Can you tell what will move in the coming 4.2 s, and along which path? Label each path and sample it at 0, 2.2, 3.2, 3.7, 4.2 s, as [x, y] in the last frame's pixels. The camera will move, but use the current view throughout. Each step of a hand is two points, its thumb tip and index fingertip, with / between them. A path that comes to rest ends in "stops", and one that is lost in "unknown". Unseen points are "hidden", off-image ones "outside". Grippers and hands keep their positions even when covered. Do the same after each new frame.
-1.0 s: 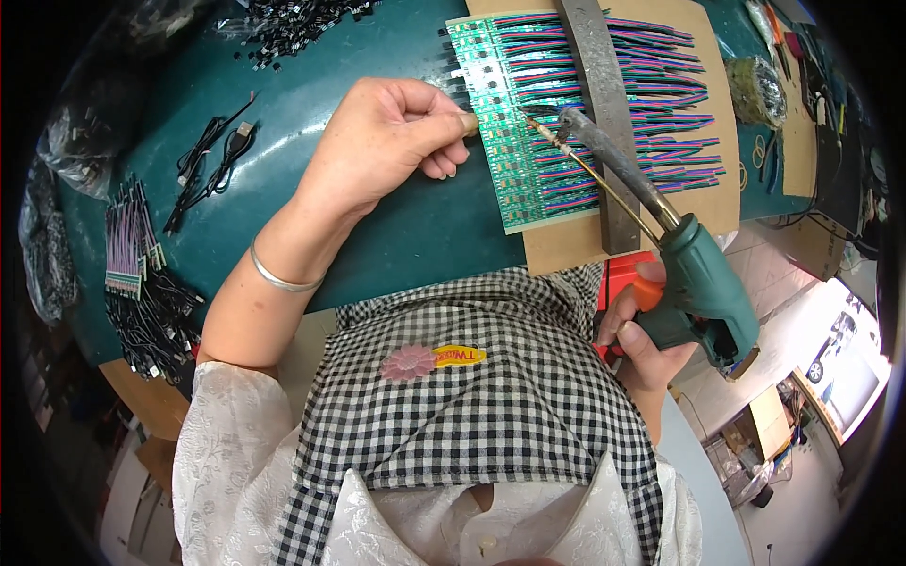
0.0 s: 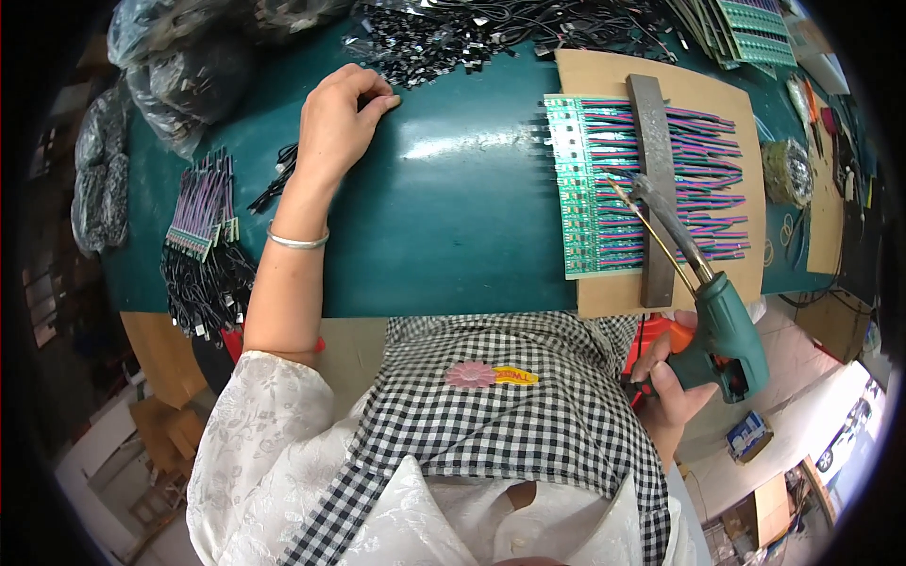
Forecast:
green soldering gun: [722, 314] [685, 323] [687, 330] [682, 319] [698, 324]
left hand: [389, 97]/[388, 87] [549, 190]/[548, 200] stops
right hand: [658, 360]/[686, 306] [626, 367]/[652, 326] [625, 374]/[647, 349] [626, 363]/[654, 324] [632, 372]/[657, 321]

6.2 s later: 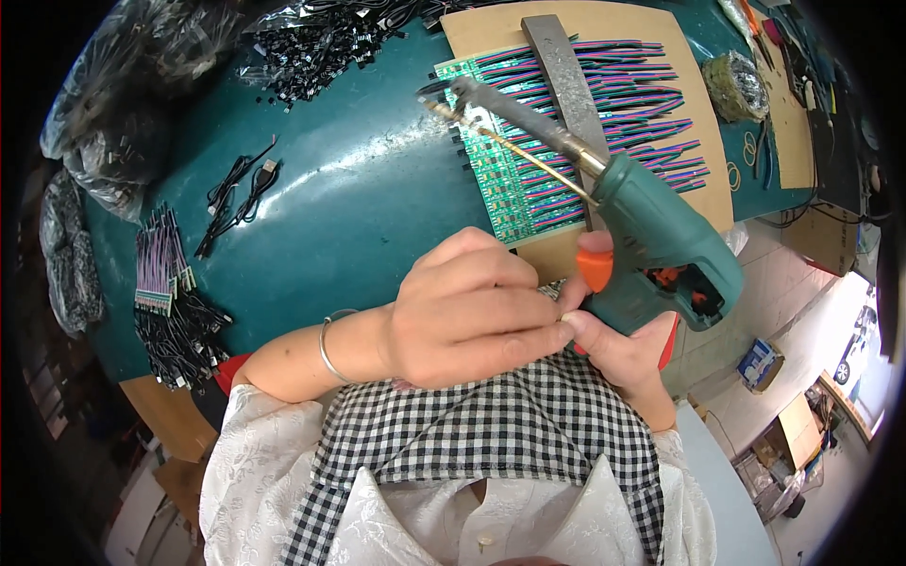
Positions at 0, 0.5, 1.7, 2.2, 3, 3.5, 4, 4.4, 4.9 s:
green soldering gun: [640, 205] [613, 229] [653, 277] [650, 283] [657, 284] [681, 279] [696, 273] [694, 271] [676, 236]
small black pinned component: hidden [529, 279] [476, 185] [477, 182] [476, 183] [474, 179] [476, 189] hidden hidden
left hand: [540, 340]/[563, 324] [501, 285]/[503, 285] [474, 179]/[473, 192] [474, 178]/[472, 188] [474, 178]/[472, 188] [472, 176]/[472, 186] [427, 158]/[430, 160] [302, 106]/[287, 111] [514, 249]/[528, 247]
right hand: [569, 316]/[596, 226] [550, 295]/[564, 235] [604, 339]/[619, 291] [600, 339]/[616, 294] [607, 347]/[624, 287] [627, 340]/[646, 274] [644, 339]/[660, 270] [638, 336]/[656, 269] [582, 323]/[619, 237]

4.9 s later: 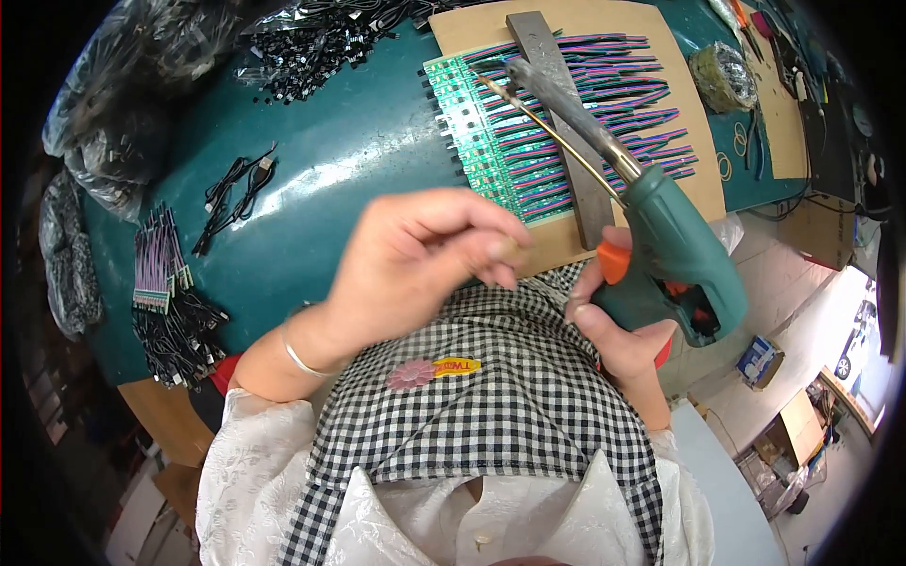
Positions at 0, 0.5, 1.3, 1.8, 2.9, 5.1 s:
green soldering gun: [665, 221] [640, 209] [674, 281] [651, 285] [638, 283] [663, 275]
small black pinned component: hidden [553, 284] [474, 189] stops
left hand: [502, 234]/[517, 233] [540, 292]/[545, 276] [468, 184]/[469, 194] stops
right hand: [574, 311]/[609, 224] [556, 292]/[586, 221] [618, 341]/[636, 274] [601, 348]/[616, 288] [592, 335]/[609, 310] [611, 342]/[620, 289]

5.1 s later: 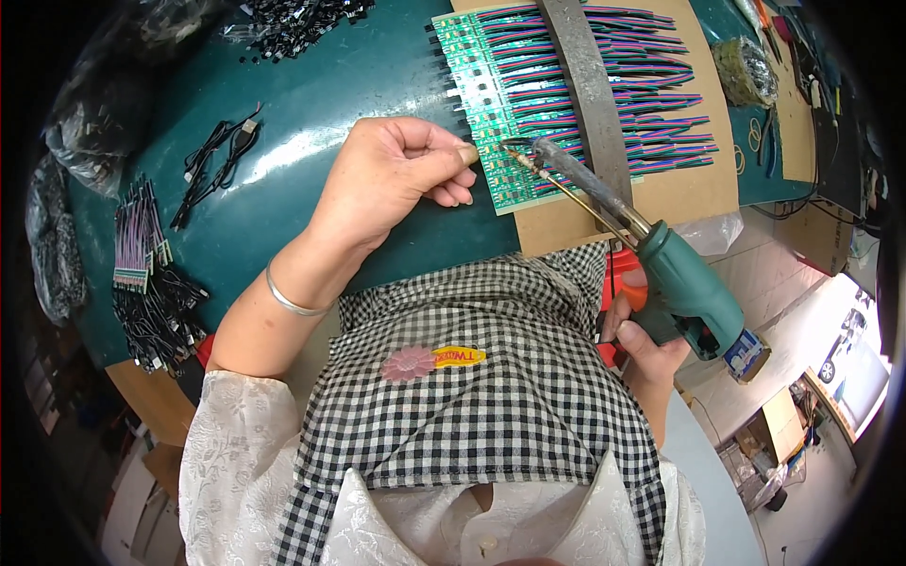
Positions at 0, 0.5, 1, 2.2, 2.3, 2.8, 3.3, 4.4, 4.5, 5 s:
green soldering gun: [675, 265] [705, 263] [820, 224] [683, 264] [701, 263] [714, 259] [711, 256] [632, 218] [627, 217] [694, 260]
small black pinned component: [476, 153] [477, 150] [456, 156] [477, 154] [476, 153] [480, 163] hidden hidden hidden hidden
small black pinned component: hidden hidden hidden hidden hidden hidden hidden [550, 290] [548, 292] [480, 169]
left hand: [472, 149]/[471, 160] [474, 147]/[474, 156] [456, 151]/[457, 159] [472, 150]/[471, 161] [472, 149]/[471, 160] [406, 122]/[409, 119] [275, 65]/[265, 64] [538, 305]/[535, 290] [531, 301]/[532, 294] [470, 165]/[473, 175]
right hand: [617, 331]/[629, 275] [646, 320]/[662, 262] [779, 223]/[786, 199] [625, 326]/[641, 274] [643, 322]/[654, 262] [662, 320]/[673, 256] [652, 320]/[668, 254] [561, 287]/[583, 220] [558, 291]/[578, 224] [618, 321]/[644, 248]

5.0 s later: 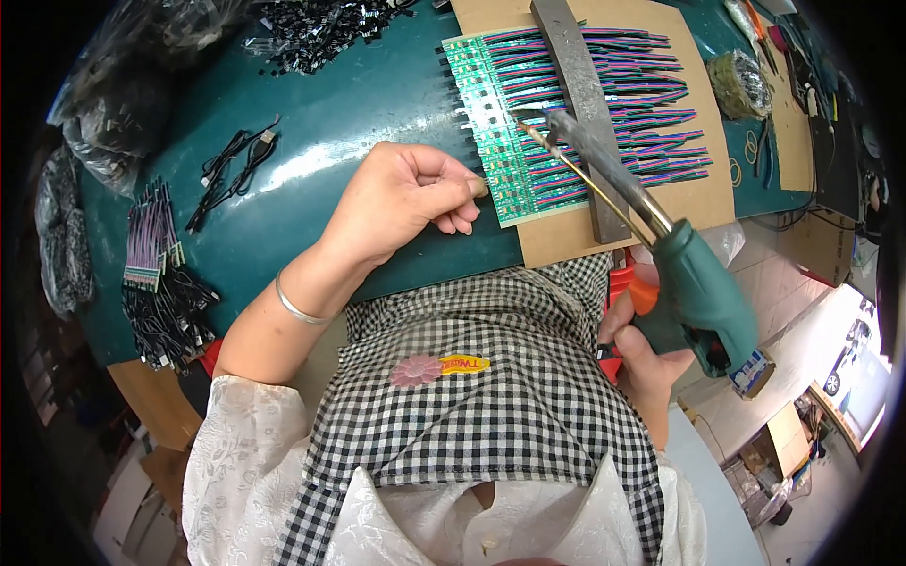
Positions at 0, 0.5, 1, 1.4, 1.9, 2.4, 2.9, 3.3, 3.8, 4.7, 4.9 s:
green soldering gun: [689, 269] [666, 292] [666, 288] [660, 287] [653, 286] [655, 294] [656, 284] [657, 285] [696, 285] [809, 240] [790, 247]
right hand: [616, 329]/[641, 259] [617, 356]/[630, 297] [614, 353]/[622, 297] [609, 347]/[619, 307] [606, 342]/[624, 301] [607, 348]/[625, 311] [608, 346]/[620, 308] [609, 344]/[620, 315] [641, 345]/[654, 288] [764, 252]/[779, 226] [734, 274]/[758, 238]

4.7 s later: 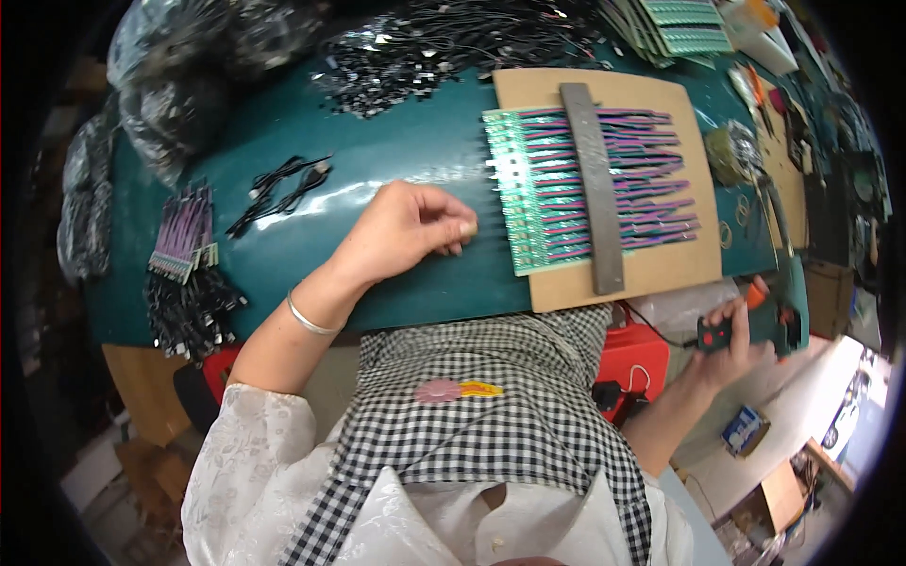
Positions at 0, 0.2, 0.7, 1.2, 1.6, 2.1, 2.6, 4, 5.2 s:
green soldering gun: [786, 287] [765, 296] [738, 304] [703, 305] [623, 252] [620, 257] [672, 323] [638, 347] [668, 339]
small black pinned component: hidden hidden hidden [419, 180] [551, 325] [548, 322] [506, 256] stops
left hand: [467, 223]/[469, 222] [367, 139]/[365, 131] [372, 130]/[365, 127] [412, 177]/[407, 172] [529, 346]/[547, 331] [535, 328]/[532, 319] [504, 251]/[498, 258] stops
right hand: [743, 303]/[759, 279] [714, 323]/[737, 291] [678, 341]/[707, 299] [639, 350]/[668, 300] [566, 323]/[582, 297] [560, 321]/[576, 301] [611, 372]/[636, 317] [595, 394]/[611, 368] [617, 394]/[630, 339]

